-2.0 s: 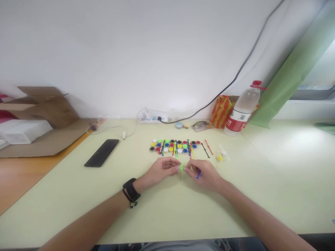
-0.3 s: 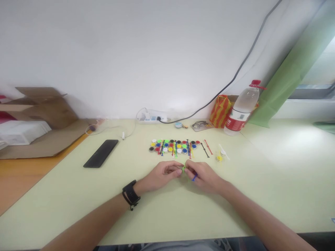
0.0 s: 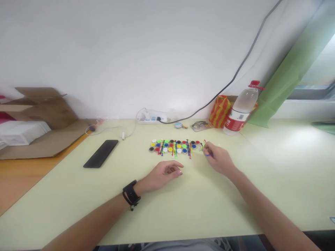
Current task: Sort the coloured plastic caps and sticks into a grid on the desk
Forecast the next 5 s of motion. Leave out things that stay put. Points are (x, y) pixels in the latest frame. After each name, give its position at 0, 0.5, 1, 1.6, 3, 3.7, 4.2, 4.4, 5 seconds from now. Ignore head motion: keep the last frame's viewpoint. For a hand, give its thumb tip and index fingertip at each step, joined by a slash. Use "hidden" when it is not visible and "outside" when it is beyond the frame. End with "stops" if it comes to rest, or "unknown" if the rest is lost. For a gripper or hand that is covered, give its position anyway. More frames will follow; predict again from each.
green cap with green stick: (203, 149) (216, 148) hidden hidden hidden (215, 148) stops
blue plastic stick: (207, 154) (206, 149) (205, 145) (204, 146) (202, 149) (188, 166) (186, 165) (186, 164) (175, 167)
blue plastic cap: (194, 146) (194, 146) (194, 146) (194, 146) (195, 147) (179, 168) (177, 167) stops
right hand: (205, 151)/(207, 154) (218, 148)/(220, 149) (207, 146)/(206, 149) (207, 150)/(203, 150) (205, 151)/(202, 152) (193, 164)/(189, 167) (189, 162)/(188, 163) (189, 161)/(190, 161) (185, 166)/(183, 166)

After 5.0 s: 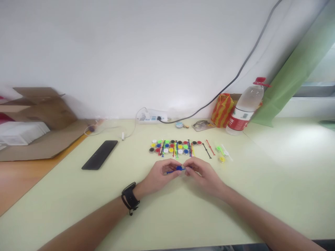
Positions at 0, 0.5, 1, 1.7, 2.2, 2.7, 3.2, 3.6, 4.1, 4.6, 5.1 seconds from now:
blue plastic stick: (177, 170) (177, 177) (181, 181) (183, 170) (184, 170) (183, 170) (182, 168) (183, 170) (183, 169) (184, 171) (182, 169)
blue plastic cap: (179, 168) (179, 174) (183, 176) (181, 168) (182, 168) (182, 168) (181, 166) (182, 167) (181, 167) (182, 170) (181, 167)
left hand: (183, 172)/(184, 169) (179, 180)/(183, 176) (183, 180)/(184, 178) (181, 170)/(180, 166) (181, 171)/(181, 166) (182, 173)/(182, 166) (181, 169)/(180, 165) (181, 170)/(181, 166) (181, 169)/(181, 167) (182, 171)/(182, 168) (180, 167)/(180, 166)
right hand: (187, 169)/(185, 169) (189, 175)/(186, 173) (189, 172)/(187, 171) (191, 168)/(191, 176) (187, 171)/(191, 171) (188, 169)/(186, 163) (191, 168)/(203, 186) (188, 169)/(192, 171) (188, 169)/(189, 169) (186, 171)/(187, 172) (189, 172)/(189, 168)

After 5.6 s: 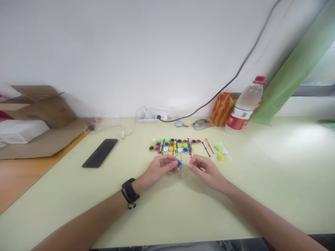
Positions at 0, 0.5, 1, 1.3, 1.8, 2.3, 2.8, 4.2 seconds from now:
blue plastic stick: (181, 166) (180, 165) (176, 162) (175, 161) (177, 164) (179, 162) (180, 164) (182, 167)
blue plastic cap: (179, 163) (178, 162) (177, 160) (176, 159) (176, 160) (177, 161) (179, 165) (183, 172)
red plastic stick: (210, 146) (210, 146) (210, 146) (210, 146) (208, 144) (197, 158) (197, 165) (194, 170)
left hand: (178, 163)/(179, 162) (176, 160)/(179, 160) (175, 159)/(178, 157) (175, 158)/(178, 158) (175, 158)/(178, 159) (176, 158)/(176, 163) (178, 163)/(175, 165) (182, 174)/(183, 172)
right hand: (189, 165)/(194, 172) (189, 164)/(189, 165) (204, 152)/(203, 151) (209, 151)/(206, 150) (212, 146)/(206, 144) (196, 159)/(195, 160) (194, 163)/(192, 165) (188, 171)/(190, 175)

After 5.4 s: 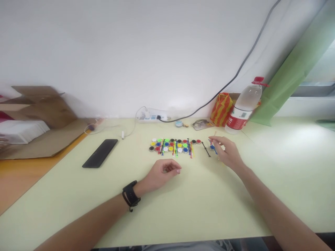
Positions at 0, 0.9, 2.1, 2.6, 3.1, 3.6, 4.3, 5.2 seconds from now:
red plastic stick: (215, 138) (202, 144) (190, 172) (183, 164) (184, 169) (181, 168) (181, 170) (182, 177)
red plastic cap: (198, 142) (198, 142) (185, 175) (181, 174) (179, 168) (179, 168) (179, 169) (182, 172)
left hand: (181, 172)/(181, 172) (182, 173)/(181, 173) (187, 189)/(190, 171) (184, 179)/(183, 175) (183, 174)/(184, 169) (182, 171)/(182, 169) (182, 173)/(181, 170) (182, 174)/(183, 172)
right hand: (215, 142)/(209, 140) (209, 152)/(205, 154) (202, 171)/(203, 176) (191, 170)/(190, 170) (184, 172)/(184, 173) (185, 169)/(187, 172) (185, 171)/(187, 173) (188, 165)/(187, 161)

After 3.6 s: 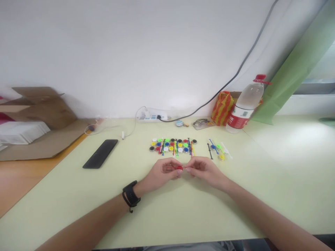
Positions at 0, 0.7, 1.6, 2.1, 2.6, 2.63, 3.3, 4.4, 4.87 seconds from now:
red plastic stick: (182, 168) (182, 170) (183, 177) (182, 169) (181, 167) (181, 168) (177, 165) (174, 161) (178, 163)
red plastic cap: (180, 168) (180, 169) (183, 172) (180, 166) (179, 165) (179, 165) (176, 160) stops
black plastic stick: (210, 151) (210, 151) (210, 151) (210, 151) (210, 151) (210, 151) (210, 151) (200, 147) (200, 145)
left hand: (183, 171)/(183, 170) (183, 173)/(182, 170) (183, 174)/(184, 173) (179, 168)/(178, 164) (178, 166)/(179, 162) (178, 165)/(179, 162) (175, 160)/(176, 156) (173, 157)/(176, 156) (173, 156)/(175, 157)
right hand: (186, 170)/(188, 172) (186, 172)/(188, 173) (189, 165)/(187, 161) (191, 167)/(188, 157) (189, 166)/(196, 172) (189, 166)/(196, 172) (196, 160)/(195, 162) (207, 150)/(205, 151) (210, 151)/(205, 153)

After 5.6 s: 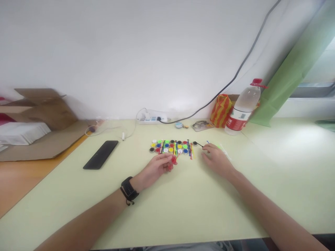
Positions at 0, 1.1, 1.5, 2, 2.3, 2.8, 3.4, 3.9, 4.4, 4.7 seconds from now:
red plastic stick: (175, 160) (177, 160) (177, 162) (179, 167) (179, 168) (177, 164) (180, 164) (178, 161) stops
red plastic cap: (174, 160) (175, 161) (175, 161) (177, 166) (178, 167) (176, 163) (180, 164) (177, 161) stops
black plastic stick: (200, 146) (191, 162) (194, 154) (198, 174) (200, 178) (201, 173) hidden hidden (201, 166) (200, 168)
black plastic cap: (195, 143) (185, 185) stops
left hand: (173, 158)/(176, 158) (174, 161)/(175, 158) (175, 160)/(176, 161) (177, 163)/(177, 168) (177, 165)/(178, 170) (175, 161)/(178, 162) (178, 166)/(179, 161) (175, 162)/(176, 158) stops
right hand: (204, 153)/(202, 153) (195, 165)/(205, 172) (197, 156)/(194, 157) (194, 169)/(183, 156) (189, 172)/(193, 177) (189, 169)/(190, 172) (184, 169)/(184, 167) (192, 156)/(188, 166) (186, 163)/(189, 170) (186, 165)/(189, 170)

